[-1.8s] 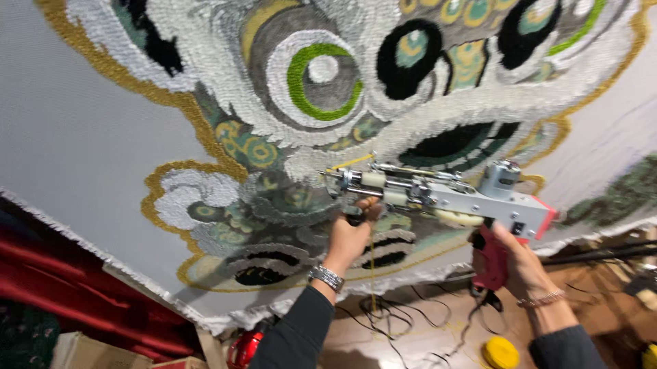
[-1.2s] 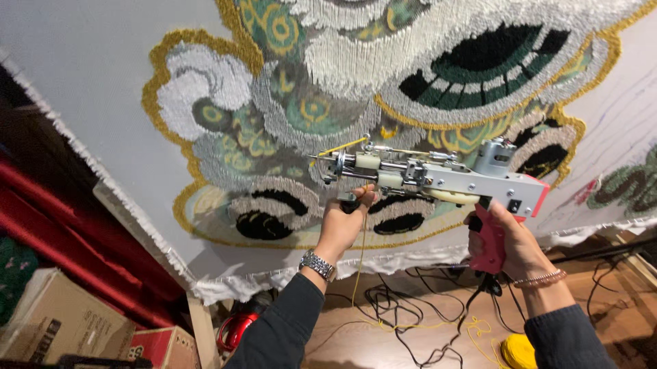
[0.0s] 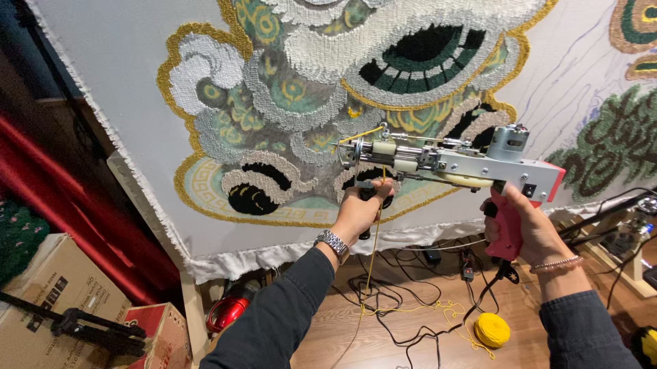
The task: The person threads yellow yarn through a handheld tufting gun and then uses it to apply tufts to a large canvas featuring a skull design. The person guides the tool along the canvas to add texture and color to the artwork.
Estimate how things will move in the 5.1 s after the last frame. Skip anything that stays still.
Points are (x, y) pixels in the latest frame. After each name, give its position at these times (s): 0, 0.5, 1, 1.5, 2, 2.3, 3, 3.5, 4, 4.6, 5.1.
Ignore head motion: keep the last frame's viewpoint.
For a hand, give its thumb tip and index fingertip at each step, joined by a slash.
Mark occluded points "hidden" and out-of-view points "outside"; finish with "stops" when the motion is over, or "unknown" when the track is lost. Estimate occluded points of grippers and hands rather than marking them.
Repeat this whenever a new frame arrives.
grey and pink tufting gun: (460, 167) (470, 170) (440, 151) (400, 143) (378, 128) (381, 120) (344, 117) (341, 135) (337, 158) (350, 125) (369, 128)
left hand: (390, 183)/(392, 190) (395, 191)/(398, 194) (372, 171)/(372, 178) (341, 166)/(345, 166) (324, 156)/(329, 161) (324, 148)/(329, 150) (294, 147)/(298, 144) (294, 157)/(296, 156) (291, 171)/(291, 173) (301, 142)/(309, 145) (318, 149)/(321, 147)
right hand: (510, 190)/(493, 202) (521, 195)/(500, 208) (485, 174)/(469, 187) (443, 157)/(427, 177) (421, 139)/(406, 156) (426, 135)/(409, 154) (396, 155)/(412, 156) (376, 206)/(384, 210) (381, 205)/(387, 206) (396, 167)/(390, 167) (390, 149)/(386, 162)

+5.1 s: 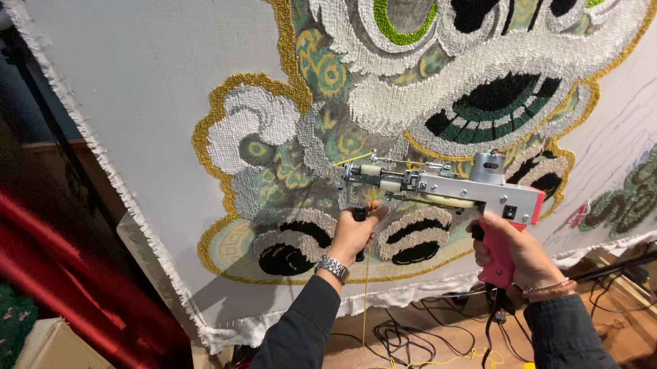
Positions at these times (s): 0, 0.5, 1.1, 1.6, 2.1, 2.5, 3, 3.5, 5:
grey and pink tufting gun: (450, 189) (459, 204) (451, 198) (443, 196) (439, 195) (425, 190) (422, 191) (418, 191) (437, 197)
left hand: (382, 212)/(381, 208) (382, 216)/(383, 213) (385, 208)/(382, 209) (380, 207)/(376, 209) (378, 203)/(374, 202) (370, 196)/(370, 196) (369, 202)/(368, 207) (367, 192)/(367, 196) (384, 204)/(380, 194)
right hand: (488, 217)/(478, 230) (488, 239)/(483, 248) (483, 230)/(479, 239) (474, 227)/(469, 236) (464, 225)/(460, 235) (439, 222)/(444, 226) (436, 223)/(440, 229) (429, 226)/(426, 232) (460, 235)/(445, 238)

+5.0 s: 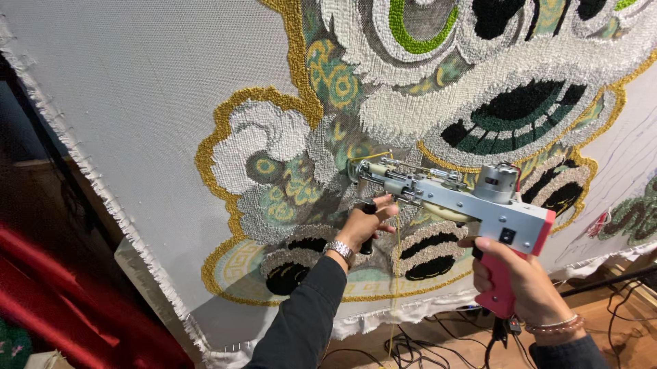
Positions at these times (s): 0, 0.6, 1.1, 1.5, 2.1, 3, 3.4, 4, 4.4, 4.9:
grey and pink tufting gun: (454, 201) (483, 209) (487, 210) (473, 211) (464, 207) (436, 196) (439, 197) (462, 198) (493, 207) (484, 210)
left hand: (396, 209)/(391, 197) (415, 228)/(413, 230) (411, 223)/(408, 227) (404, 226)/(402, 228) (393, 227)/(389, 230) (379, 198)/(379, 202) (381, 198)/(383, 201) (401, 205)/(395, 197) (419, 213)/(418, 217) (412, 221)/(413, 229)
right hand: (482, 243)/(464, 245) (528, 256)/(503, 259) (525, 256)/(495, 259) (512, 254)/(482, 258) (498, 248)/(473, 254) (455, 234)/(447, 247) (458, 236)/(445, 246) (494, 238)/(469, 243) (535, 253)/(498, 255) (525, 255)/(491, 259)

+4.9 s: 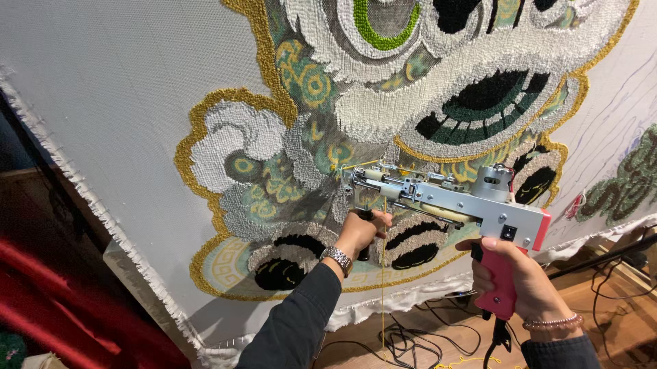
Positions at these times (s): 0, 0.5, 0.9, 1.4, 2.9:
left hand: (388, 216)/(389, 223) (382, 222)/(380, 227) (380, 221)/(375, 225) (381, 216)/(386, 216) (380, 216)/(386, 221)
right hand: (487, 240)/(458, 247) (478, 236)/(452, 245) (473, 233)/(449, 241) (480, 228)/(456, 239) (483, 227)/(455, 238)

